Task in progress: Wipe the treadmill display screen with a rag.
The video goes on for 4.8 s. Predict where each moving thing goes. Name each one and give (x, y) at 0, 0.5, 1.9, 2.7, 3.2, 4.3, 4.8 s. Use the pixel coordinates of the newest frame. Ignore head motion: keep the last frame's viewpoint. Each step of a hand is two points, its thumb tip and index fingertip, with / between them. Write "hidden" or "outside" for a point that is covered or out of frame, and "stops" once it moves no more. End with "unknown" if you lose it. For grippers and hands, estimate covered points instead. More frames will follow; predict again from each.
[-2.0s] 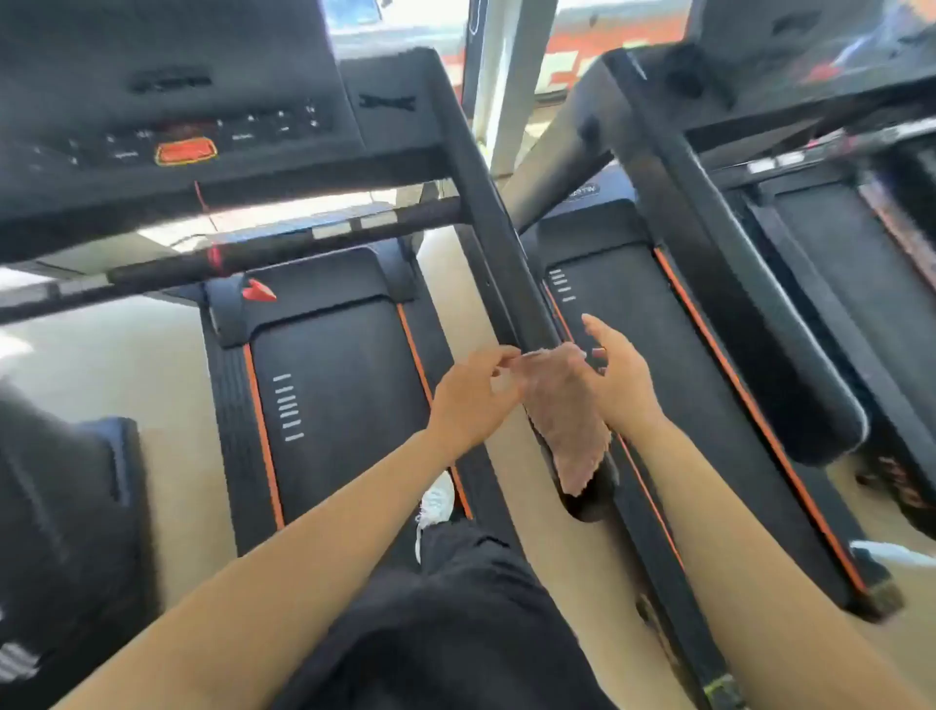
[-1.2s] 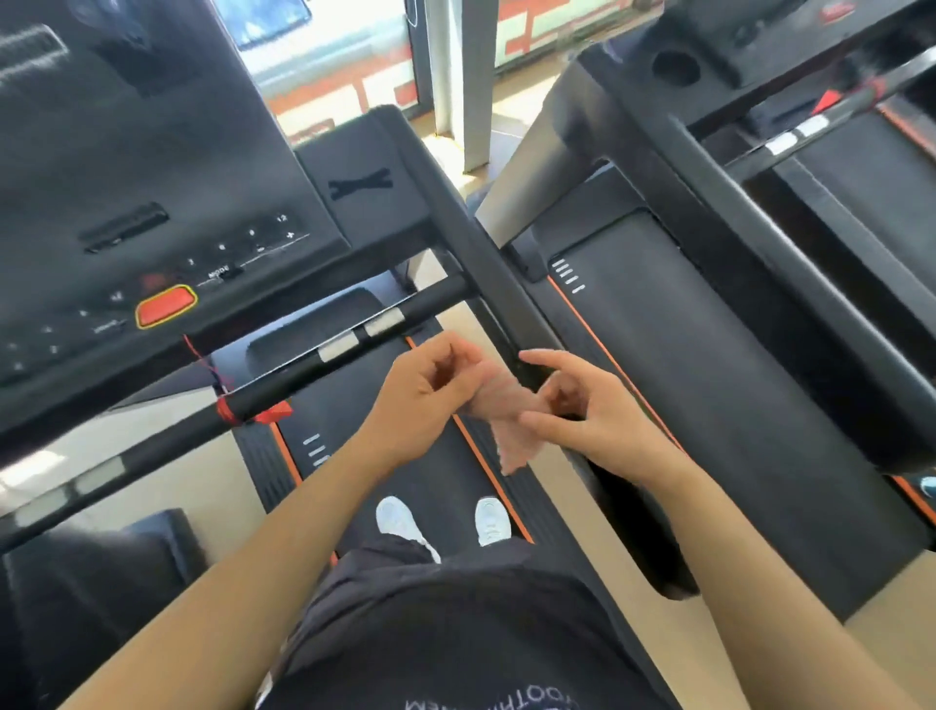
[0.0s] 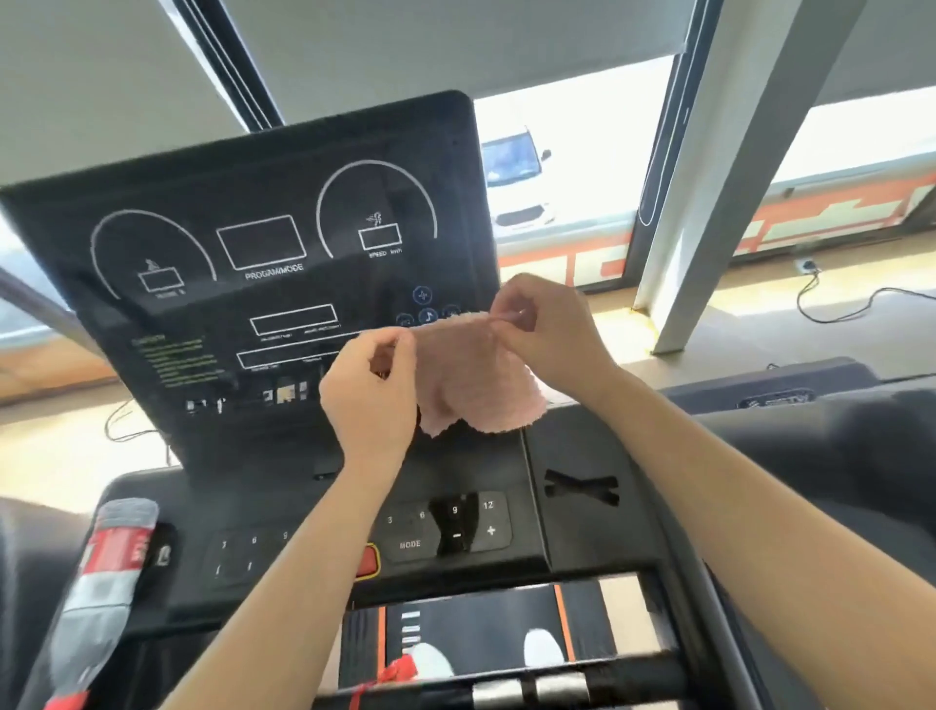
pink rag: (471, 373) (447, 349) (365, 289) (278, 238) (266, 266) (135, 231) (195, 361)
left hand: (397, 335)/(407, 333) (500, 370)/(483, 311) (433, 286)/(372, 237) (337, 228)/(268, 183) (313, 247)/(252, 216) (160, 162)/(67, 159) (224, 326)/(152, 334)
right hand: (500, 321)/(497, 323) (500, 311)/(506, 308) (464, 272)/(494, 211) (350, 212)/(327, 145) (314, 214)/(297, 138) (305, 210)/(296, 141) (226, 230)/(185, 151)

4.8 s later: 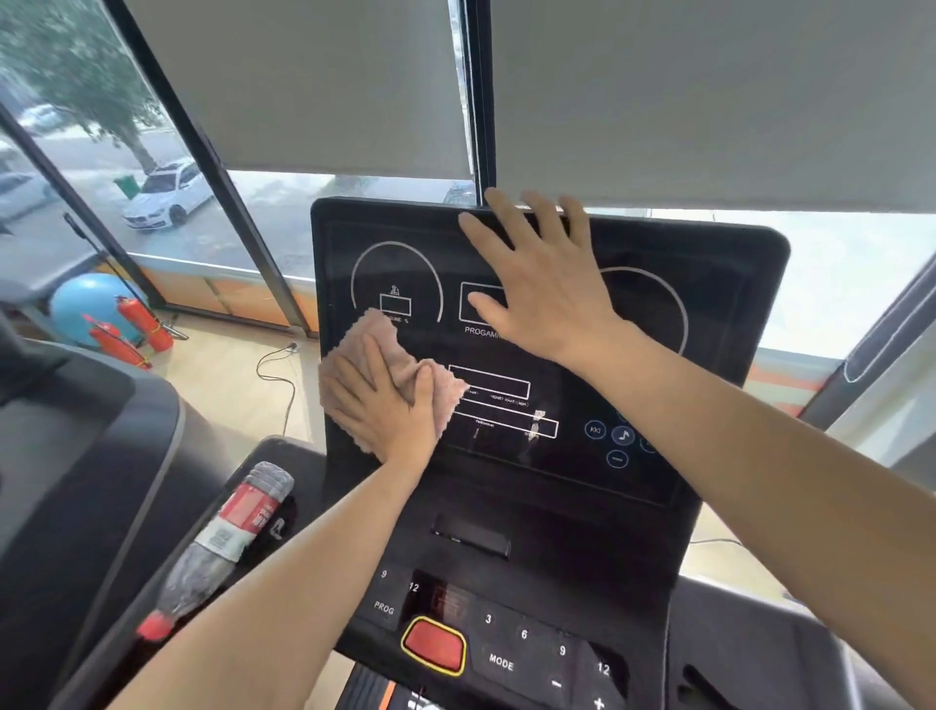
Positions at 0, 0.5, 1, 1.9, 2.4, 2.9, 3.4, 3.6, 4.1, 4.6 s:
pink rag: (386, 381) (356, 284) (353, 383) (403, 483) (398, 489) (496, 509) (631, 586) (646, 642) (628, 676) (516, 633)
left hand: (424, 361)/(362, 343) (364, 253)/(306, 235) (365, 371)/(320, 333) (407, 483)/(385, 435) (345, 508)/(349, 472) (386, 531)/(371, 476) (412, 572)/(391, 512) (413, 573)/(393, 513) (407, 590)/(392, 526) (347, 601)/(349, 525)
right hand: (477, 290)/(477, 215) (469, 298)/(471, 221) (472, 298)/(469, 221) (436, 545)/(430, 499) (374, 502)/(369, 448) (516, 536)/(488, 484) (637, 615)/(639, 546) (647, 665)/(664, 597) (597, 703)/(628, 633) (460, 654)/(496, 599)

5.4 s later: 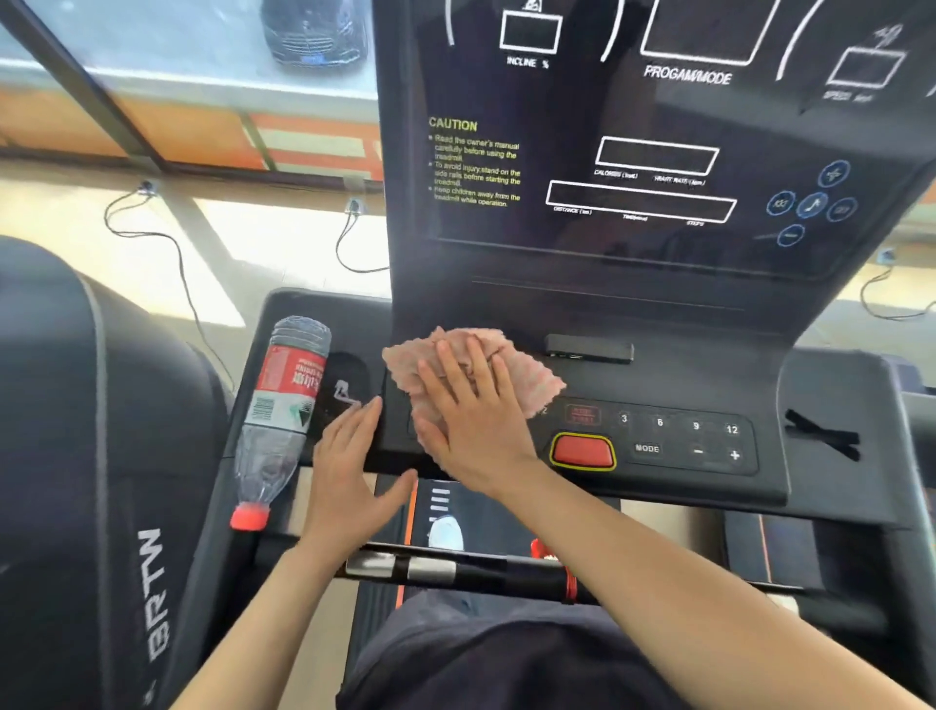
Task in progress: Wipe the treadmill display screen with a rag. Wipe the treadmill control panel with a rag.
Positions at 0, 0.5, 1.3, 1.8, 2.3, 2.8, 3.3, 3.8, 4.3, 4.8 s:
pink rag: (468, 381) (424, 416) (545, 404) (746, 427) outside outside outside outside outside outside
left hand: (411, 468)/(379, 400) (405, 473)/(397, 414) (577, 439)/(563, 379) (765, 468)/(768, 416) outside outside outside outside outside outside
right hand: (422, 418)/(428, 361) (442, 462)/(432, 409) (725, 498)/(795, 477) (785, 534)/(803, 500) outside outside outside outside outside outside

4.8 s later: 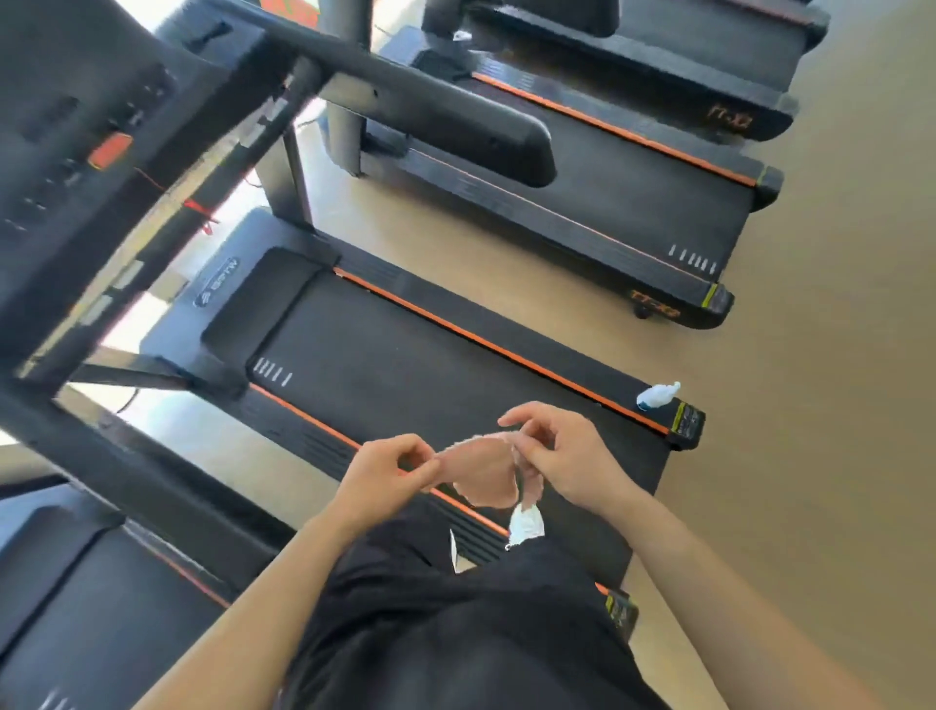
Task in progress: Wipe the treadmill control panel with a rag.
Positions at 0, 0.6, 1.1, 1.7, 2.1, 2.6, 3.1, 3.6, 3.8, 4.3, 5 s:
pink rag: (487, 468) (312, 274) (105, 186) outside outside outside outside outside outside outside outside
left hand: (440, 464)/(433, 473) (274, 289)/(271, 287) (65, 238)/(59, 223) outside outside outside outside outside outside outside outside
right hand: (514, 438)/(502, 433) (342, 247)/(320, 244) (110, 135)/(82, 148) outside outside outside outside outside outside outside outside

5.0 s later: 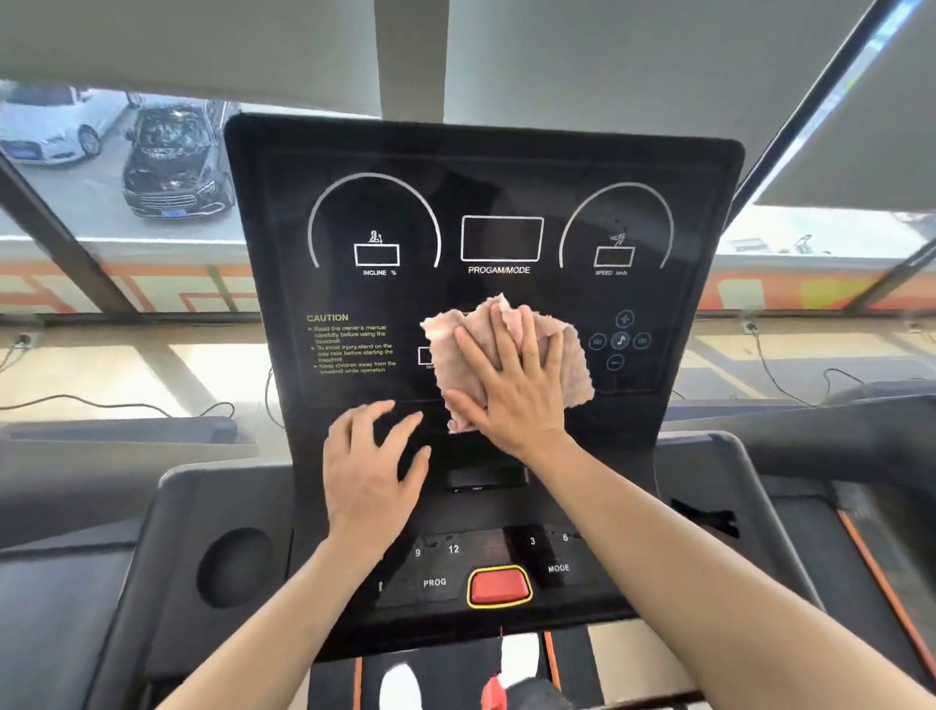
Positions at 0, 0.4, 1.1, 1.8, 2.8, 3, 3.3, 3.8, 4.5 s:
pink rag: (505, 359) (598, 219) (594, 353) (674, 262) (632, 434) (617, 434) (596, 435) (467, 428) (352, 468)
left hand: (414, 443)/(407, 412) (461, 455)/(457, 428) (456, 455)/(456, 429) (457, 459)/(457, 429) (398, 481)/(397, 439) (355, 497)/(318, 445) (347, 497)/(300, 443) (338, 508)/(294, 444) (285, 514)/(298, 488)
right hand: (452, 389)/(463, 324) (534, 218)/(583, 153) (544, 347)/(593, 302) (644, 260)/(712, 222) (604, 454)/(627, 409) (588, 459)/(604, 410) (567, 465)/(571, 414) (446, 480)/(422, 430) (382, 504)/(364, 513)

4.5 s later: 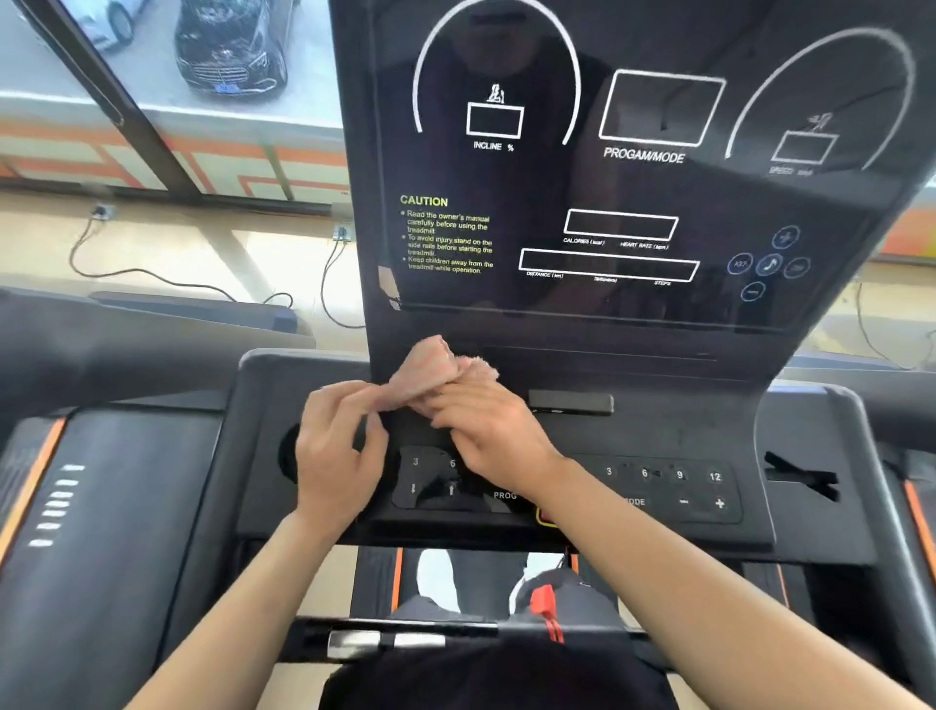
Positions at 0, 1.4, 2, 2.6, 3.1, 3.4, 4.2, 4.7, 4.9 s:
pink rag: (433, 375) (559, 393) (685, 412) (727, 413) (742, 477) (734, 467) (624, 464) (503, 449) (443, 448)
left hand: (365, 412)/(379, 388) (607, 470)/(591, 391) (708, 489)/(726, 418) (640, 486)/(641, 441) (623, 527)/(604, 447) (605, 528)/(579, 449) (445, 537)/(367, 463) (437, 537)/(364, 461) (429, 543)/(358, 460)
right hand: (462, 415)/(442, 421) (654, 479)/(662, 447) (729, 504)/(726, 473) (725, 474)/(719, 438) (759, 507)/(758, 462) (713, 494)/(730, 443) (598, 495)/(619, 449) (486, 495)/(504, 438) (432, 492)/(444, 435)

